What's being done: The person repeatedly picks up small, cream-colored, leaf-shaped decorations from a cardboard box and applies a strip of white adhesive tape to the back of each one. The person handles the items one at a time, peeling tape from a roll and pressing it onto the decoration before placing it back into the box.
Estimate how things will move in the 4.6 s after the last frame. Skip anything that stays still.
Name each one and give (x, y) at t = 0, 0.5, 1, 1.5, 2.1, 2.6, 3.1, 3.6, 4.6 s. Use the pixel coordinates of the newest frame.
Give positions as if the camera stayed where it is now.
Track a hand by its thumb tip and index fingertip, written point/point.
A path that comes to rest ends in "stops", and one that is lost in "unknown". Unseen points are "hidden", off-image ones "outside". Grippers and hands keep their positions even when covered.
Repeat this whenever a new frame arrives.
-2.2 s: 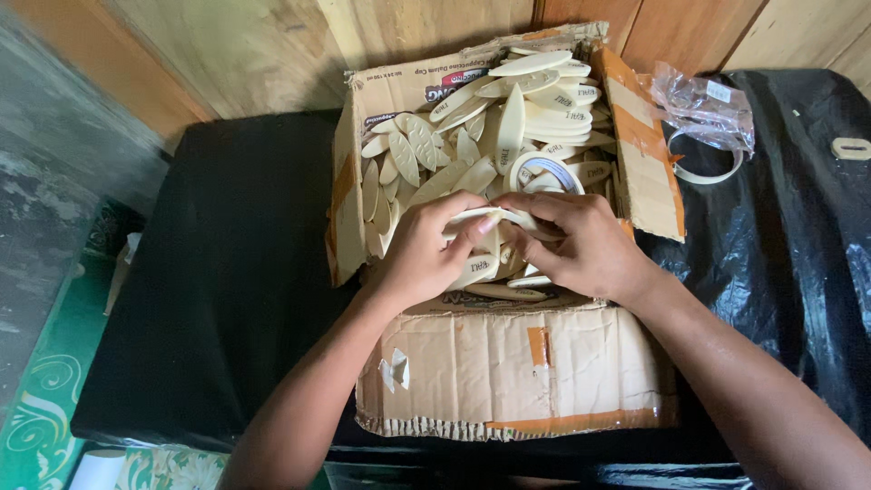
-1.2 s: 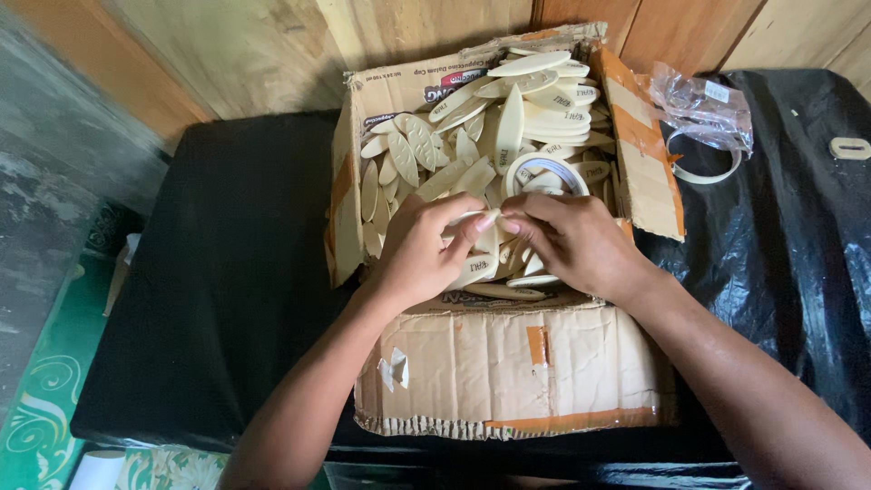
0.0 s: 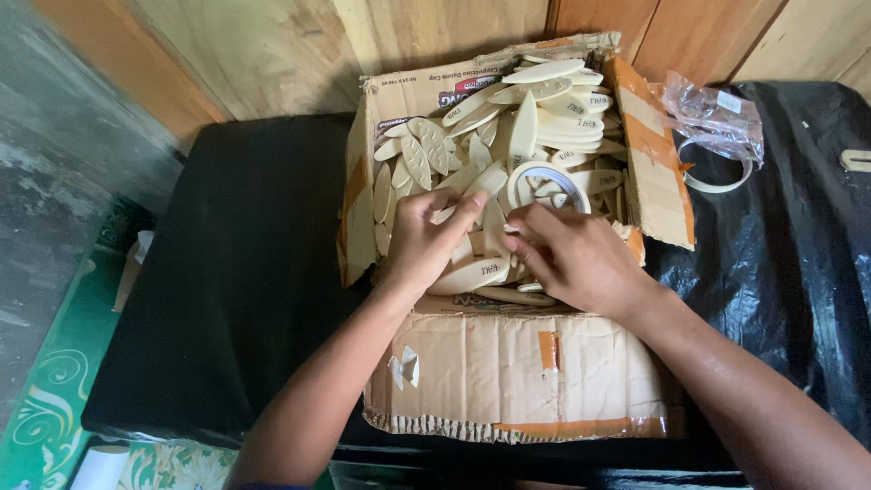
white adhesive tape roll: (548, 196) (592, 154) (678, 160) (654, 162) (605, 162) (591, 169) (585, 170) (590, 173) (609, 164)
cream leaf-shaped decoration: (471, 193) (484, 190) (499, 209) hidden hidden hidden hidden hidden hidden
left hand: (483, 196)/(475, 222) (474, 207)/(494, 178) (488, 229)/(501, 172) (548, 182)/(595, 139) (523, 206)/(549, 170) (513, 218)/(530, 221) (497, 211)/(511, 209) (484, 300)/(481, 262) (488, 163)/(490, 141)
right hand: (515, 244)/(521, 236) (573, 211)/(585, 184) (593, 197)/(644, 157) (583, 202)/(610, 167) (562, 217)/(562, 147) (556, 224)/(539, 163) (538, 211)/(522, 201) (552, 204)/(542, 206) (576, 197)/(565, 202)

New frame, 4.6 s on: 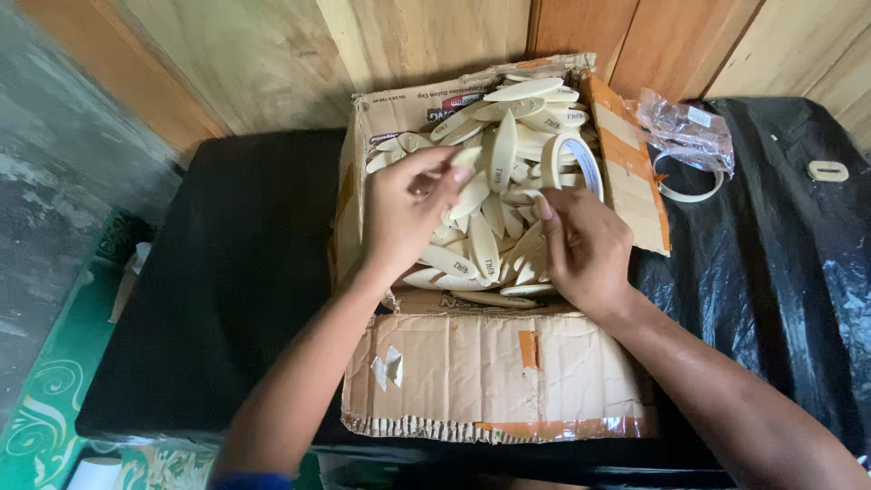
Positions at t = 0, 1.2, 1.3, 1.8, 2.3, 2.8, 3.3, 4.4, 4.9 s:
white adhesive tape roll: (572, 170) (567, 180) (567, 180) (565, 177) (563, 179) (558, 182) (557, 196) stops
cream leaf-shaped decoration: (460, 163) (442, 217) (447, 210) (442, 264) (448, 210) (461, 184) (477, 194) (488, 219) (488, 219)
left hand: (462, 170)/(464, 150) (436, 234)/(448, 213) (437, 221)/(448, 198) (419, 279)/(439, 260) (430, 216)/(442, 209) (471, 188)/(477, 169) (469, 202)/(475, 187) (483, 235)/(496, 211) (482, 236)/(496, 208)
right hand: (543, 200)/(533, 205) (540, 202)/(532, 203) (542, 202)/(534, 206) (539, 200)/(530, 204) (539, 198)/(532, 208) (532, 199)/(529, 207) (519, 215)/(518, 217) (509, 225)/(517, 224) (509, 226)/(516, 224)

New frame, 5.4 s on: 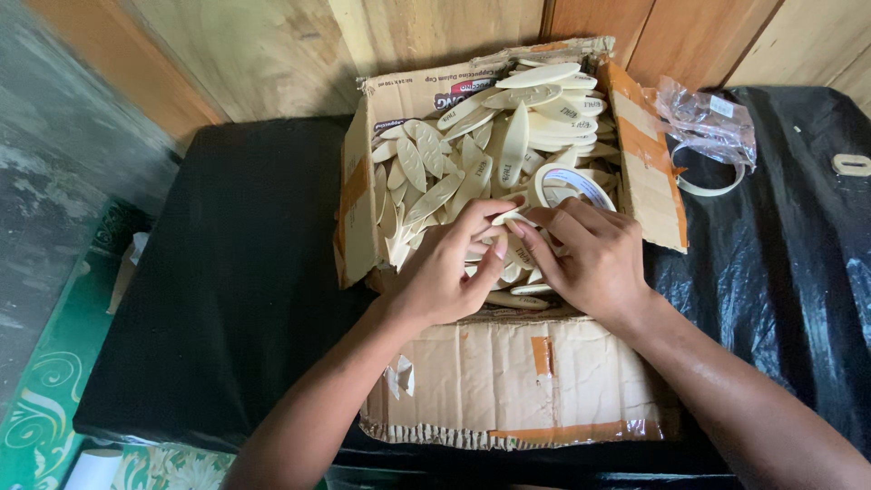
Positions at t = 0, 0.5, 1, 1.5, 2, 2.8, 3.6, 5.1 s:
white adhesive tape roll: (573, 197) (572, 196) (590, 184) (577, 189) (571, 189) (575, 189) (570, 189) (574, 179)
left hand: (506, 247)/(521, 211) (493, 228)/(507, 219) (468, 215)/(485, 215) (475, 215)/(487, 221) (484, 221)/(498, 221) (478, 215)/(500, 206) (478, 213)/(497, 218) (461, 218)/(491, 205)
right hand: (523, 222)/(531, 221) (519, 224)/(523, 216) (526, 210)/(531, 189) (521, 210)/(527, 187) (523, 215)/(522, 204) (514, 229)/(511, 193) (527, 212)/(543, 197) (523, 214)/(527, 186)

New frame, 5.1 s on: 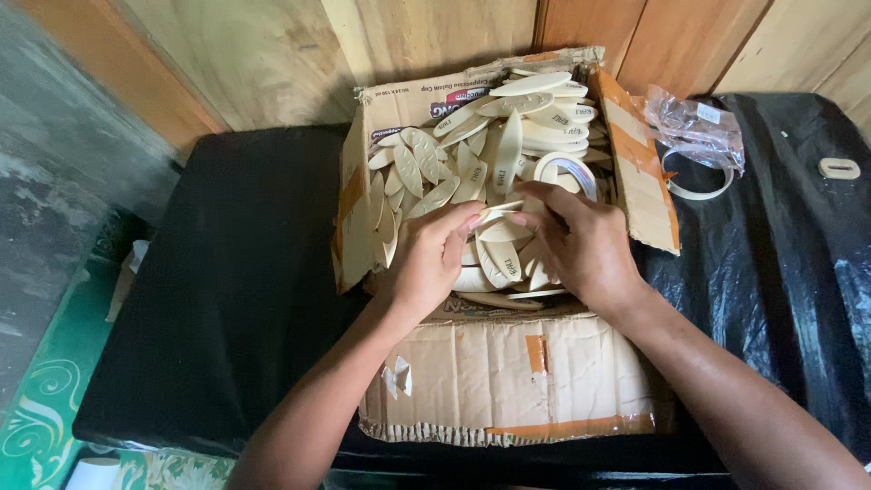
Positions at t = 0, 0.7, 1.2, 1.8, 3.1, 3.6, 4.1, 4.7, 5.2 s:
white adhesive tape roll: (565, 184) (566, 186) (557, 189) (560, 189) (554, 196) (551, 200) (557, 189) (549, 191) (548, 188)
cream leaf-shaped decoration: (493, 214) (494, 218) (490, 232) (488, 218) (490, 219) (481, 229) (492, 226) stops
left hand: (456, 223)/(485, 209) (468, 221)/(495, 212) (482, 231)/(498, 228) (464, 221)/(483, 225) (472, 220)/(488, 225) (491, 229)/(504, 215) (475, 228)/(490, 229) (482, 220)/(491, 234) (480, 233)/(494, 237)
right hand: (516, 218)/(520, 191) (518, 210)/(517, 208) (512, 228)/(512, 230) (509, 231)/(503, 204) (522, 217)/(511, 207) (509, 222)/(510, 228) (512, 231)/(512, 194) (508, 230)/(493, 223) (504, 237)/(501, 228)

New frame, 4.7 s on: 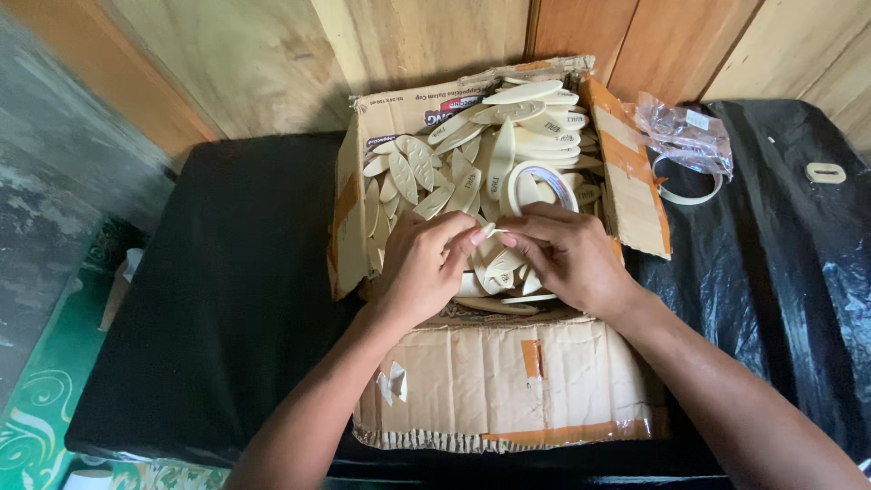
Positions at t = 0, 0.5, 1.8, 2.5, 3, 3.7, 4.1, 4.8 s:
white adhesive tape roll: (542, 197) (541, 195) (561, 181) (548, 183) (531, 188) (558, 196) (557, 186) (551, 198)
cream leaf-shaped decoration: (480, 234) (484, 237) (457, 221) (439, 206) (453, 235) (471, 246) (462, 232) (458, 223)
left hand: (476, 227)/(485, 240) (475, 239)/(489, 243) (456, 199)/(476, 230) (463, 205)/(473, 200) (484, 235)/(489, 229) (486, 244)/(494, 245) (493, 252)/(484, 200) (462, 218)/(474, 212)
right hand: (502, 236)/(487, 229) (498, 244)/(495, 235) (514, 224)/(514, 219) (513, 229)/(493, 198) (508, 247)/(495, 195) (519, 241)/(528, 175) (503, 220)/(508, 223) (504, 221)/(522, 249)

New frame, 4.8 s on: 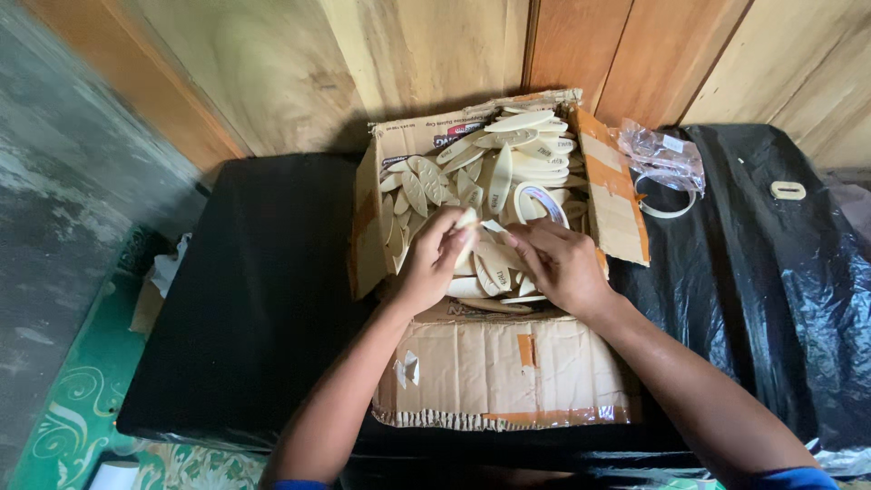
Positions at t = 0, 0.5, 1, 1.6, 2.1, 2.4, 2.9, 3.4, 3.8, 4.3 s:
cream leaf-shaped decoration: (463, 235) (468, 218) (470, 236) (473, 237) (471, 244) stops
left hand: (466, 231)/(476, 226) (463, 225)/(468, 212) (474, 242)/(486, 227) (475, 248)/(483, 228) (478, 247)/(487, 232) (479, 250)/(490, 232) (479, 251)/(487, 236) stops
right hand: (501, 234)/(516, 257) (504, 254)/(484, 246) (511, 250)/(494, 246) (503, 250)/(499, 248) (503, 250)/(495, 249) (505, 251)/(496, 249) (501, 250)/(499, 249) (504, 250)/(494, 247) stops

